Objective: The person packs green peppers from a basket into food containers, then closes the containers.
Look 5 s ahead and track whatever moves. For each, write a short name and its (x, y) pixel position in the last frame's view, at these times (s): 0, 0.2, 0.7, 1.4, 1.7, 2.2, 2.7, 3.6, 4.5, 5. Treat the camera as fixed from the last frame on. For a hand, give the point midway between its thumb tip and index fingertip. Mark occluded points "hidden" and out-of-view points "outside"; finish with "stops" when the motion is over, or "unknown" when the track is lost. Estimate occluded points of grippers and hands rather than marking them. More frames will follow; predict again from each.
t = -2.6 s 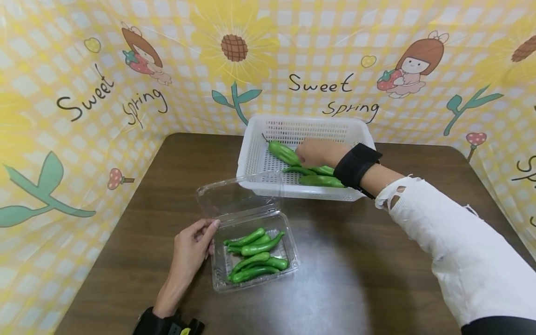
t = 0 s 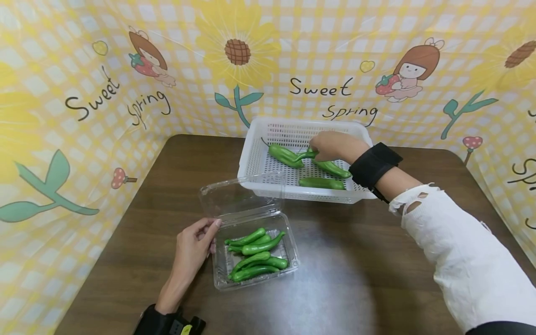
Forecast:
slender curved green pepper: (307, 154) (311, 153) (315, 152) (309, 174) (302, 189) (279, 212) (258, 226) (249, 230) stops
right hand: (307, 159) (310, 158) (313, 157) (308, 178) (300, 191) (279, 212) (261, 224) (253, 226) stops

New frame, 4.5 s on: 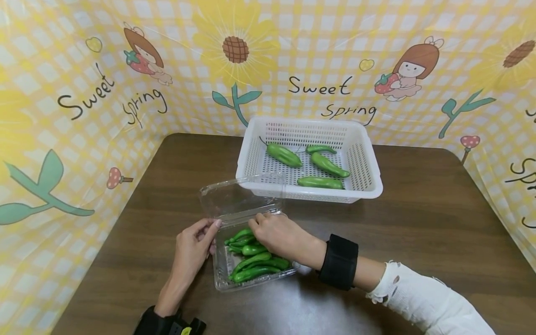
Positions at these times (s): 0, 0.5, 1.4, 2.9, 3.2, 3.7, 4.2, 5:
right hand: (249, 228) (249, 228) (253, 224) (320, 138) (321, 124) (320, 123) (310, 134) (312, 151)

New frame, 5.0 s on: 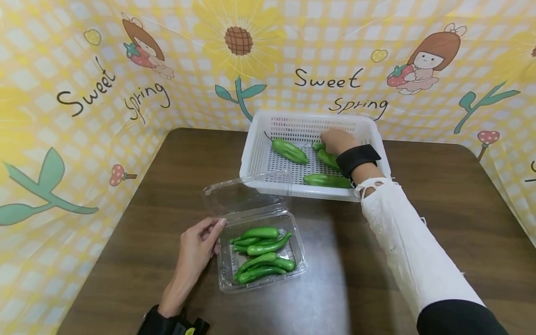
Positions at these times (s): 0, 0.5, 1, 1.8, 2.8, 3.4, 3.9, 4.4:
small green pepper: (320, 146) (320, 147) (324, 140) (320, 137) (329, 150) (325, 177) (314, 201) (289, 228)
right hand: (319, 147) (322, 148) (324, 142) (318, 140) (327, 153) (324, 178) (314, 201) (290, 227)

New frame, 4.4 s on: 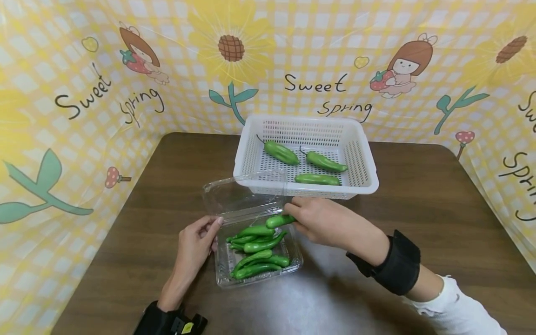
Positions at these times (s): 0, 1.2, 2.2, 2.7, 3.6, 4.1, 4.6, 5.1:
small green pepper: (281, 221) (254, 258) (253, 263) stops
right hand: (282, 222) (258, 252) (256, 260) (259, 253) (292, 197) (305, 158) (309, 170) (312, 181)

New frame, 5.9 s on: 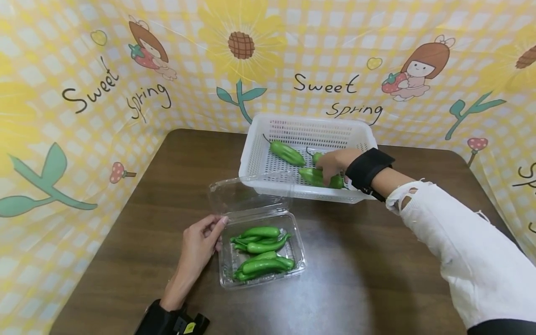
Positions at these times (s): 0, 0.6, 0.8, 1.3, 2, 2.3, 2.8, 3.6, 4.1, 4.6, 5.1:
large thick green pepper: (322, 178) (321, 172) (323, 167) (326, 162) (332, 168) (326, 180) (295, 199) (257, 225) (249, 229) stops
right hand: (313, 178) (315, 175) (316, 170) (319, 166) (328, 174) (322, 183) (295, 204) (258, 223) (249, 226) (249, 225) (251, 220)

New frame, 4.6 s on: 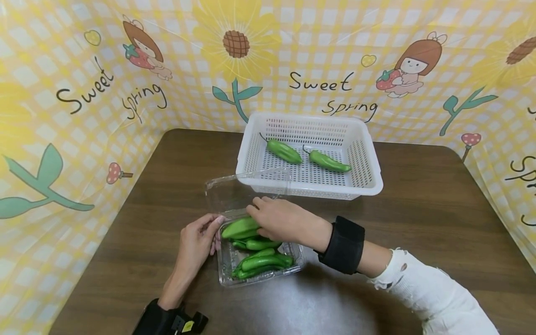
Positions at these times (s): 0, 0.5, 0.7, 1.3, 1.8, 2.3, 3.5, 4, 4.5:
tapered green pepper with hooked stem: (328, 161) (328, 161) (328, 161) (328, 161) (328, 161) (328, 161) (319, 159) (317, 159) (323, 152)
right hand: (246, 223) (248, 219) (250, 208) (268, 186) (290, 155) (301, 125) (317, 165) (313, 166) (313, 157)

